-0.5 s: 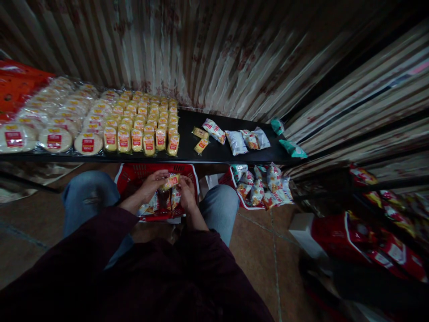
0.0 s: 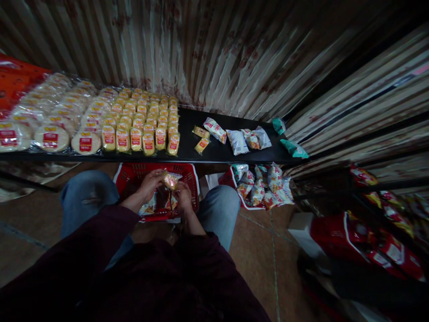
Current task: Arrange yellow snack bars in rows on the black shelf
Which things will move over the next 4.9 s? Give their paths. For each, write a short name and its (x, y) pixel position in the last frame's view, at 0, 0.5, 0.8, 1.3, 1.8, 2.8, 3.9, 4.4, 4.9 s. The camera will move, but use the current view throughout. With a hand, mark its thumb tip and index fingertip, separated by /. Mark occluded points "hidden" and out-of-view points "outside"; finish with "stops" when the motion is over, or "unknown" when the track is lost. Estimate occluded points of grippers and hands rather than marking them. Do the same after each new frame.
yellow snack bar with red label: (169, 181) (169, 184) (169, 182) (166, 183) (163, 184) (174, 181) (166, 146) (163, 142) (163, 142)
left hand: (167, 176)/(165, 171) (168, 176)/(164, 174) (170, 179)/(166, 178) (168, 181)/(167, 179) (164, 182)/(165, 177) (170, 180)/(170, 181) (161, 160)/(165, 147) (160, 156)/(162, 143) (162, 156)/(164, 142)
right hand: (177, 184)/(179, 183) (174, 182)/(174, 184) (174, 182)/(175, 183) (171, 184)/(171, 183) (173, 184)/(173, 181) (171, 185)/(171, 181) (168, 154)/(173, 145) (167, 150)/(167, 141) (170, 149)/(173, 138)

